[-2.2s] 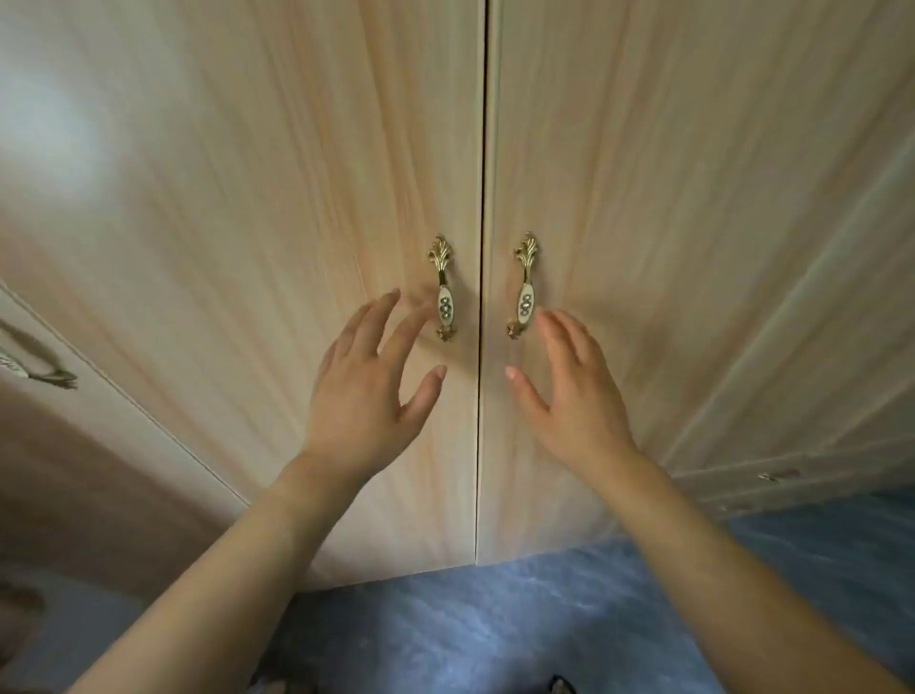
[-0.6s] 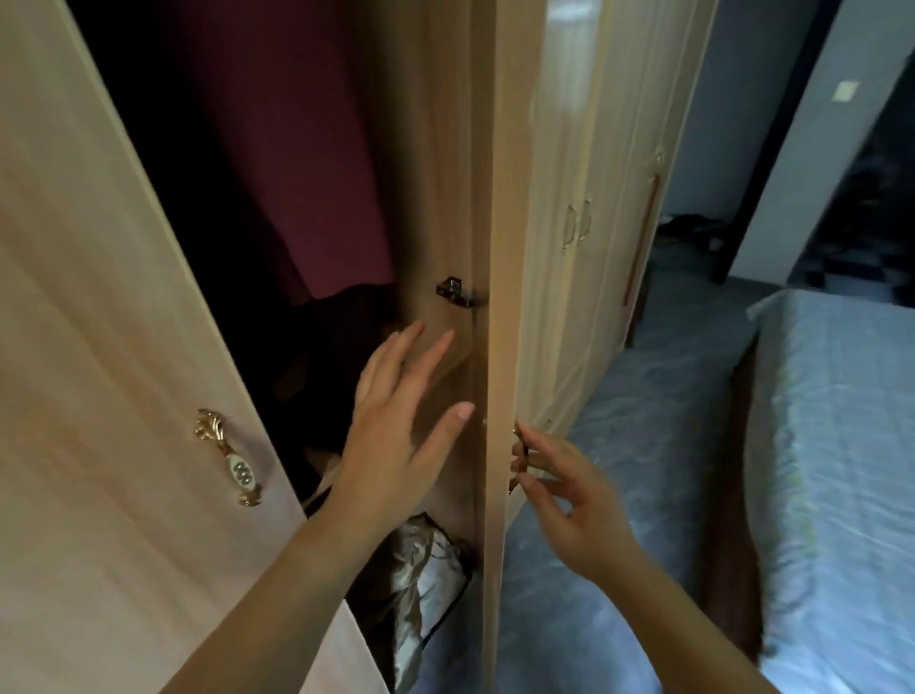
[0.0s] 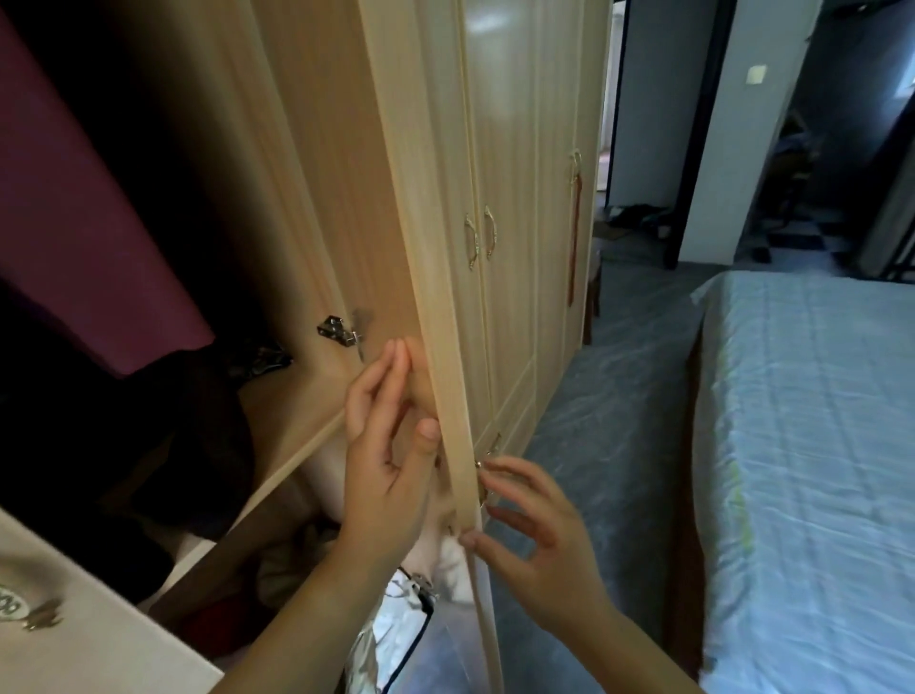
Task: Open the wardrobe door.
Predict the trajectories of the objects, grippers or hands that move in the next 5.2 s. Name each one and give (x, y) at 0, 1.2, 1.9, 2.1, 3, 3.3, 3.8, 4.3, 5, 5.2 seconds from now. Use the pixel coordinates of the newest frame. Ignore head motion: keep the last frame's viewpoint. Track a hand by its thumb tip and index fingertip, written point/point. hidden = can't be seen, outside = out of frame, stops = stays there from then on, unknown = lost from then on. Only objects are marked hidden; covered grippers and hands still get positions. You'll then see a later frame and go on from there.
right-hinged wooden wardrobe door: (393, 286) (494, 280) outside stops
left-hinged wooden wardrobe door: (79, 622) (79, 622) (79, 622) (79, 622) outside outside outside hidden hidden hidden
left hand: (430, 408)/(400, 337) (585, 338)/(571, 279) (244, 650)/(229, 605) outside/(7, 682) (8, 594)/outside (11, 611)/(0, 589) outside unknown
right hand: (463, 530)/(475, 462) (606, 379)/(628, 325) (318, 612)/(336, 576) (140, 665)/(160, 591) outside outside outside unknown

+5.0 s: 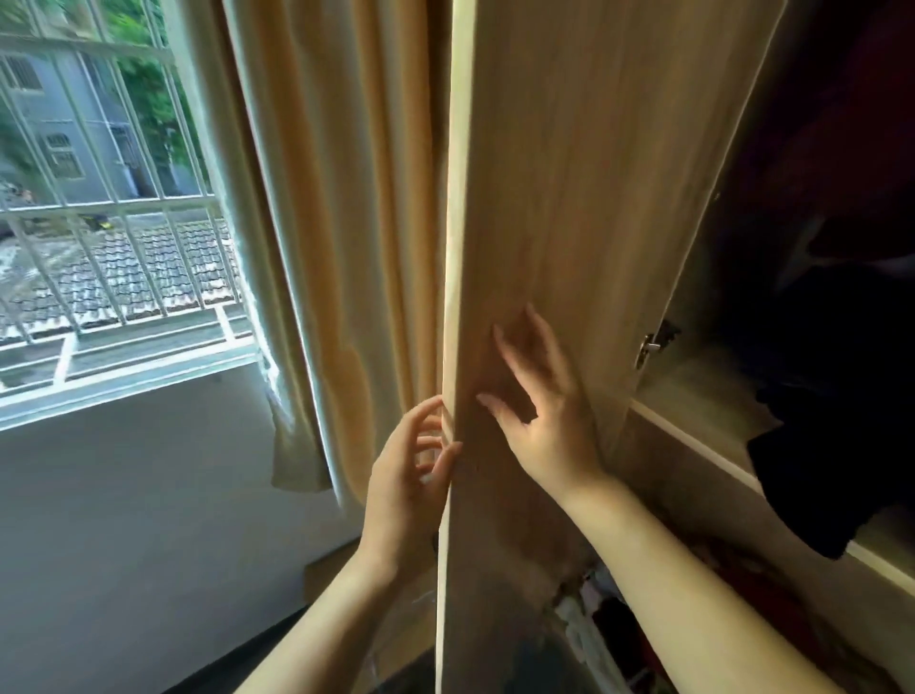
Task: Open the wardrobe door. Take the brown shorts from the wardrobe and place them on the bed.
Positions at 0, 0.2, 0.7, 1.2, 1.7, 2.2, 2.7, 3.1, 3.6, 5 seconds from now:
left-hinged wooden wardrobe door: (572, 286) (541, 278) (533, 316) (535, 360) (535, 360) hidden hidden hidden hidden hidden
left hand: (464, 448)/(452, 401) (440, 423)/(432, 381) (451, 456)/(416, 407) (601, 627)/(585, 558) outside unknown
right hand: (482, 389)/(502, 323) (468, 375)/(484, 314) (482, 399)/(494, 346) (660, 665)/(680, 602) outside unknown

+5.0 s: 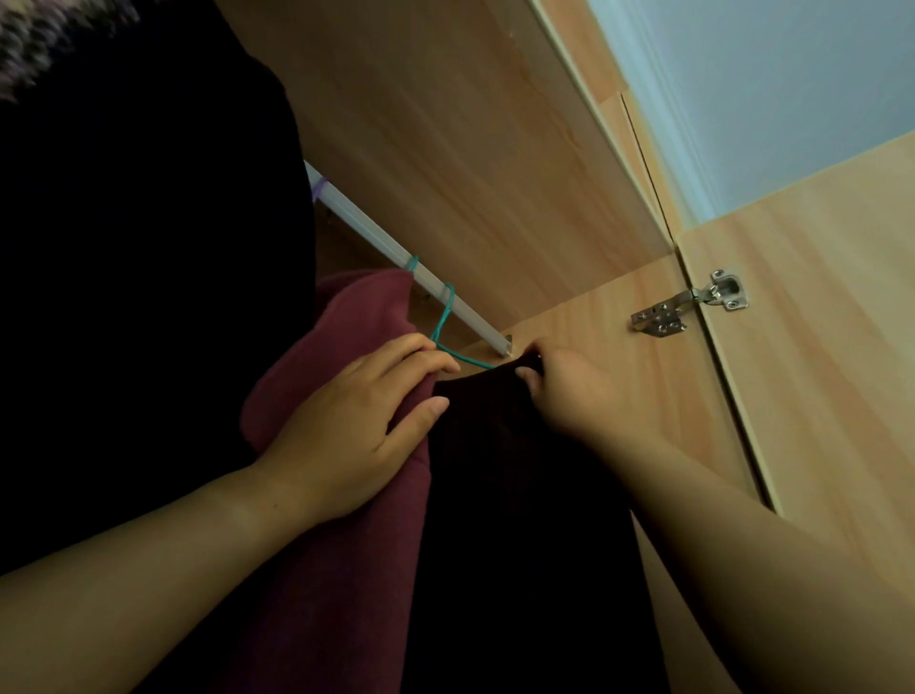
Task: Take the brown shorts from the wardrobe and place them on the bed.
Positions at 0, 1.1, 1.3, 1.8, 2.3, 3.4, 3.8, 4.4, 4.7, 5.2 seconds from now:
brown shorts on a teal hanger: (529, 537) (541, 518) (553, 501) (605, 594) outside hidden hidden hidden hidden hidden
pink coat on a teal hanger: (343, 537) (381, 529) (389, 515) (426, 627) outside hidden hidden hidden hidden hidden
left hand: (448, 401)/(470, 366) (453, 405)/(467, 373) (454, 418)/(467, 381) (478, 435)/(480, 381) outside/(575, 662) unknown
right hand: (519, 366)/(529, 362) (529, 368)/(524, 361) (570, 343)/(559, 329) (614, 409)/(606, 400) outside unknown

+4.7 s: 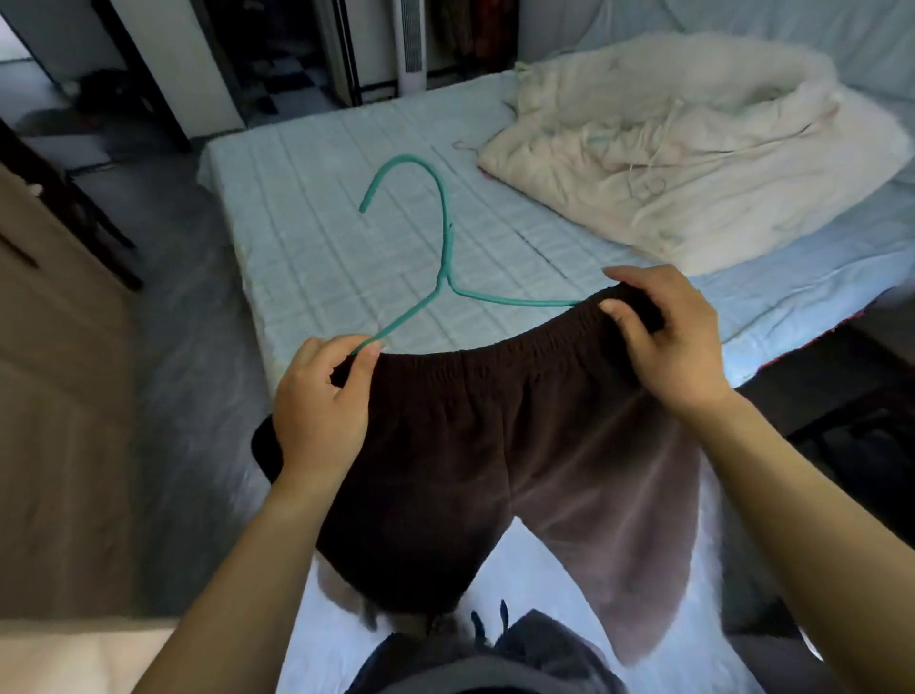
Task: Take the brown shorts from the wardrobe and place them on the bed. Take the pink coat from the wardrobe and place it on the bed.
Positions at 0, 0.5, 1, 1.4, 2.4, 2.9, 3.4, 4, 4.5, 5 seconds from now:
brown shorts on a teal hanger: (500, 465) (450, 352) (444, 345) (418, 360) stops
left hand: (372, 343)/(376, 341) (339, 298)/(335, 303) (382, 323)/(355, 330) (372, 387)/(332, 406) unknown
right hand: (607, 296)/(608, 268) (477, 253)/(472, 239) (440, 304)/(433, 287) (401, 348)/(383, 341) unknown

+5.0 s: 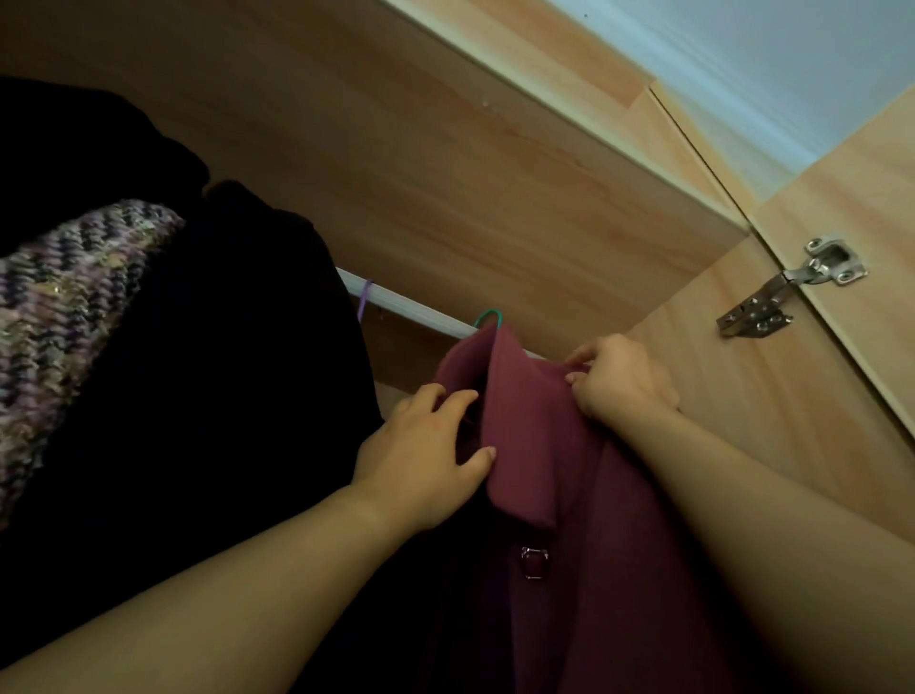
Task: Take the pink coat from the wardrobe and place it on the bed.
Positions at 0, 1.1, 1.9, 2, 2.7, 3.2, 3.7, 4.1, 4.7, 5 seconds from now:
left hand: (501, 438)/(479, 371) (556, 693)/(516, 576) unknown
right hand: (573, 370)/(564, 359) outside unknown

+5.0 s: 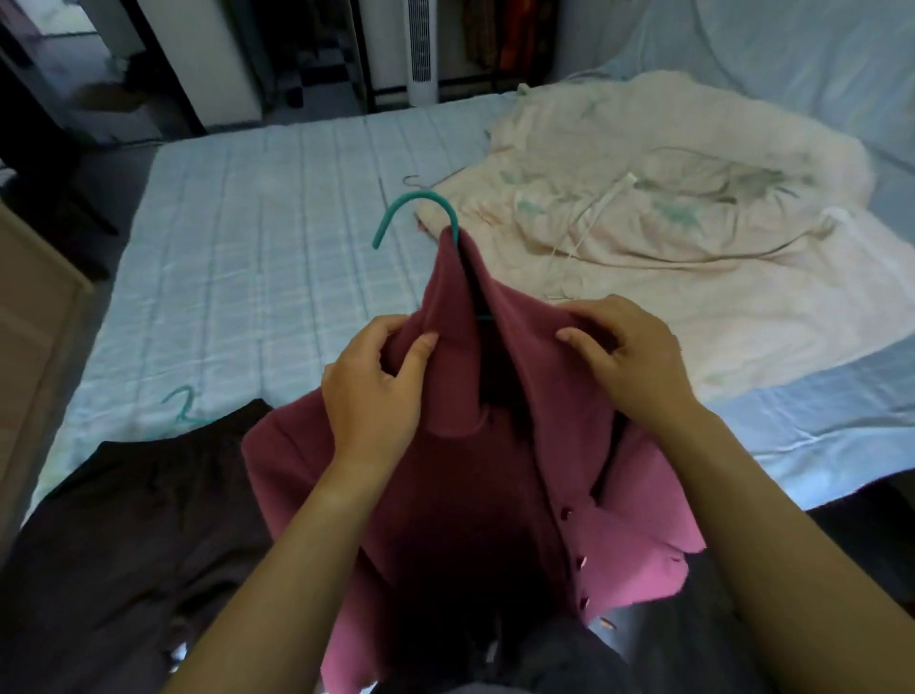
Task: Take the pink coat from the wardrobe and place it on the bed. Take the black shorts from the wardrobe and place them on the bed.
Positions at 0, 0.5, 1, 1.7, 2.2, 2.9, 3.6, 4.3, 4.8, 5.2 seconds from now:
pink coat on a teal hanger: (479, 479) (469, 381) (478, 391) (439, 430) (439, 430) hidden hidden hidden hidden hidden
left hand: (430, 327)/(420, 328) (391, 263)/(376, 272) (408, 361)/(376, 351) (334, 578)/(297, 579) outside unknown
right hand: (563, 325)/(559, 307) (479, 252)/(474, 247) (467, 330)/(467, 316) (360, 514)/(356, 485) outside unknown

